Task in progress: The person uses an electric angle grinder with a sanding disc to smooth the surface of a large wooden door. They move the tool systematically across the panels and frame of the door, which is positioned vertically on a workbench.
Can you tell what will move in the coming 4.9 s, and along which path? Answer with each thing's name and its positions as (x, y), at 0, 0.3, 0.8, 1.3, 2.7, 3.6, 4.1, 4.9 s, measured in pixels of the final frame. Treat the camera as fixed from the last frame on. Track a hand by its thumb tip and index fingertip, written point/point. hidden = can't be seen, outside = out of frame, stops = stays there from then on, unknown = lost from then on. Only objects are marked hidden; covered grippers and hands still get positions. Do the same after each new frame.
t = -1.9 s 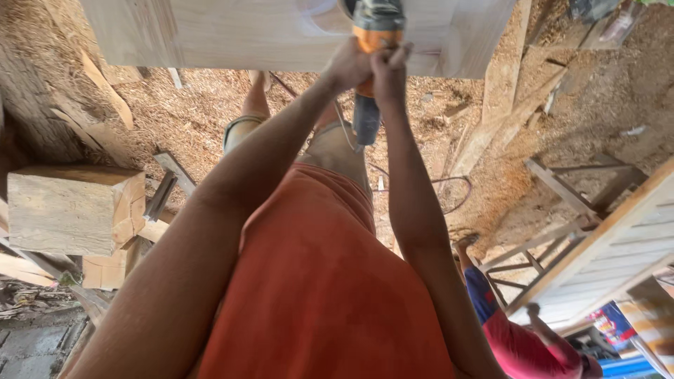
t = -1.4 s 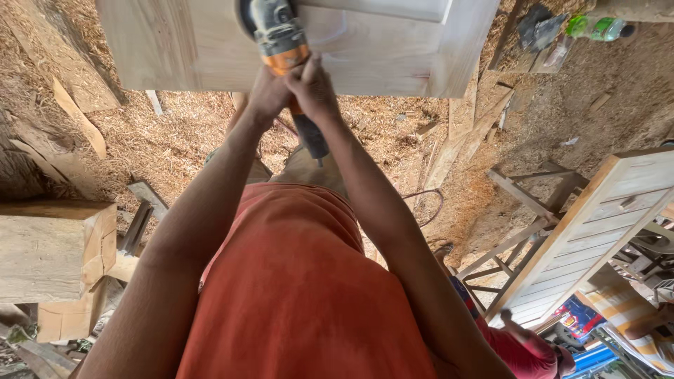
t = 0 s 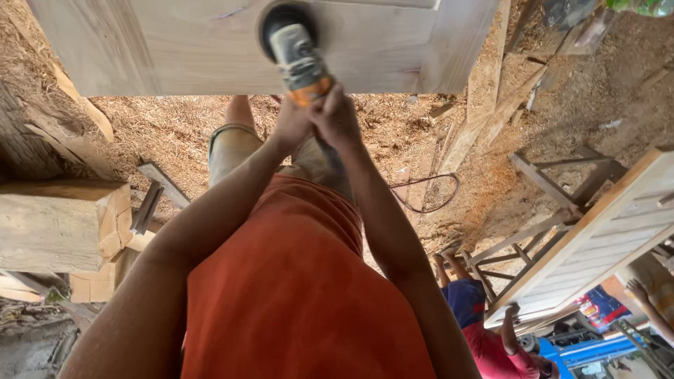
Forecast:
orange angle grinder with sanding disc: (310, 93) (334, 85) (377, 83) (291, 71) (177, 76) (271, 81) (73, 49) (173, 24)
left hand: (324, 98)/(325, 95) (349, 93)/(347, 85) (387, 97)/(382, 95) (306, 88)/(308, 83) (195, 90)/(141, 54) (267, 100)/(250, 56) (106, 50)/(35, 31) (197, 43)/(143, 0)
right hand: (313, 100)/(324, 85) (341, 90)/(349, 85) (382, 91)/(397, 90) (292, 80)/(308, 72) (392, 103)/(403, 92) (388, 40)/(402, 50) (374, 27)/(384, 41) (397, 18)/(396, 39)

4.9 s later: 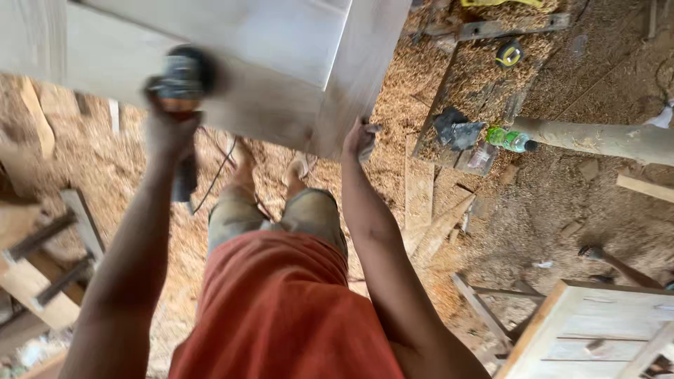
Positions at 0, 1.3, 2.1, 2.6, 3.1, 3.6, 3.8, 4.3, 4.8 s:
orange angle grinder with sanding disc: (179, 104) (222, 115) (154, 116) (169, 127) (127, 136) (202, 148) (109, 113) (186, 126) (241, 127)
left hand: (196, 121)/(158, 86) (226, 124)/(199, 86) (172, 128)/(128, 92) (181, 137)/(145, 105) (146, 145)/(103, 122) (206, 160)/(179, 127) (134, 122)/(92, 101) (193, 139)/(164, 107) (239, 143)/(224, 111)
right hand: (364, 116)/(364, 131) (344, 101)/(355, 115) (349, 103)/(353, 118) (352, 105)/(354, 121) (351, 107)/(355, 122) (369, 123)/(376, 129) (390, 163)/(374, 163) (378, 171)/(362, 168) (380, 169)/(366, 169)

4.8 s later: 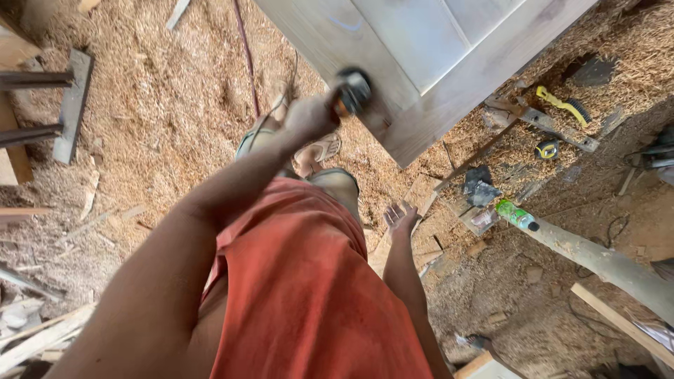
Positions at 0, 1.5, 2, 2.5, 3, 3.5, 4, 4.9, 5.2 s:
orange angle grinder with sanding disc: (345, 103) (284, 50) (366, 80) (430, 83) (471, 42) outside outside outside (464, 9)
left hand: (332, 114)/(342, 81) (286, 65)/(276, 25) (352, 89)/(358, 52) (445, 95)/(412, 54) (486, 49)/(469, 44) outside outside outside (486, 4)/(476, 11)
right hand: (417, 205)/(403, 197) (433, 198)/(421, 192) (432, 198)/(421, 196) (425, 125)/(426, 109) (491, 70)/(451, 57) (486, 9)/(488, 15) (472, 8)/(475, 21) (469, 21)/(466, 35) (467, 35)/(467, 48)

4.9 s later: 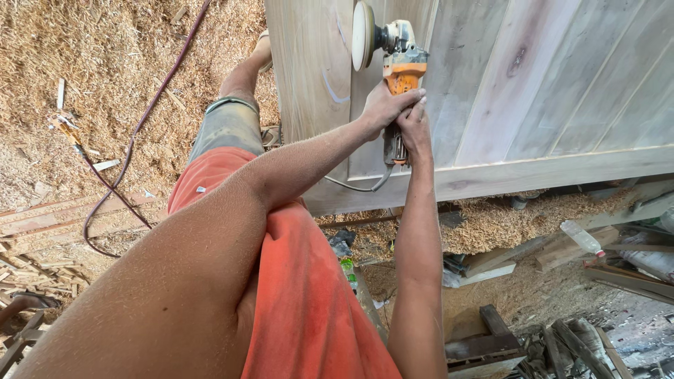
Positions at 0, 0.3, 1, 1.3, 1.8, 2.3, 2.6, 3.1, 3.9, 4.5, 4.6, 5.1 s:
orange angle grinder with sanding disc: (402, 83) (400, 93) (404, 106) (399, 108) (395, 109) (393, 112) (387, 152) (382, 139) (369, 169) (346, 165) (339, 153) (313, 107)
left hand: (421, 93)/(410, 88) (417, 103)/(409, 100) (421, 118)/(411, 115) (416, 117)/(408, 111) (411, 118)/(404, 113) (411, 122)/(404, 117) (403, 162)/(397, 161) (400, 155)/(390, 145) (383, 174)/(380, 166) (362, 174)/(353, 164) (361, 159)/(353, 156) (331, 113)/(324, 123)
right hand: (403, 103)/(399, 109) (400, 112)/(398, 117) (406, 127)/(403, 131) (401, 126)/(397, 134) (400, 124)/(395, 132) (401, 130)/(395, 140) (390, 172)/(391, 176) (377, 169)/(388, 163) (349, 196)/(358, 197) (349, 195)/(347, 185) (346, 180)/(345, 173) (319, 128)/(310, 127)

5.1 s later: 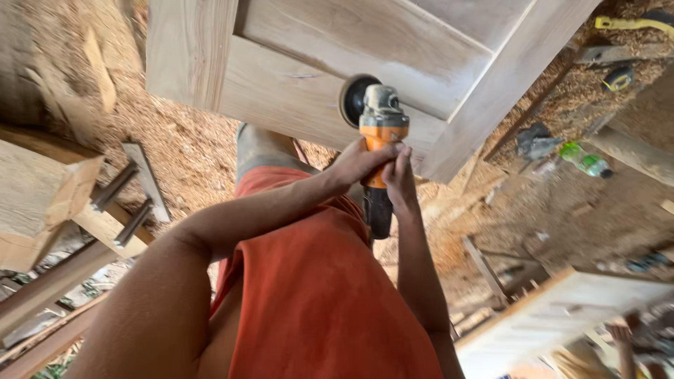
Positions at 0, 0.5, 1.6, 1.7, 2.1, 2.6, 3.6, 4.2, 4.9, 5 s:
orange angle grinder with sanding disc: (381, 140) (360, 134) (384, 162) (400, 167) (480, 206) (512, 247) (385, 147) (357, 111) (433, 147) (441, 155)
left hand: (396, 151)/(396, 157) (372, 141)/(372, 147) (397, 171)/(392, 171) (415, 180)/(409, 180) (487, 219)/(474, 213) (348, 111)/(362, 73) (388, 183)/(382, 168) (369, 130)/(367, 123) (448, 167)/(439, 162) (452, 175)/(444, 169)
right hand: (396, 156)/(390, 149) (376, 149)/(366, 149) (394, 170)/(380, 173) (415, 177)/(392, 176) (490, 222)/(488, 211) (533, 271)/(515, 238) (395, 166)/(394, 154) (352, 116)/(366, 112) (433, 154)/(437, 150) (442, 163)/(448, 162)

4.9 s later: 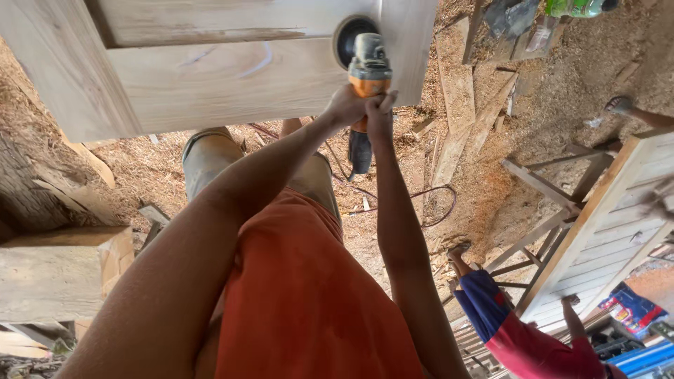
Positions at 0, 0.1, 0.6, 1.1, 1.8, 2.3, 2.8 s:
orange angle grinder with sanding disc: (369, 89) (383, 95) (267, 102) (292, 116) (209, 147) (352, 139) (299, 111)
left hand: (387, 100)/(380, 101) (399, 108)/(392, 107) (281, 118)/(280, 114) (306, 131)/(300, 119) (238, 163)/(239, 154) (364, 152)/(359, 145) (319, 134)/(316, 122)
right hand: (374, 97)/(382, 93) (389, 103)/(400, 101) (269, 114)/(283, 106) (290, 122)/(299, 110) (215, 165)/(230, 145) (355, 145)/(362, 140) (293, 124)/(303, 119)

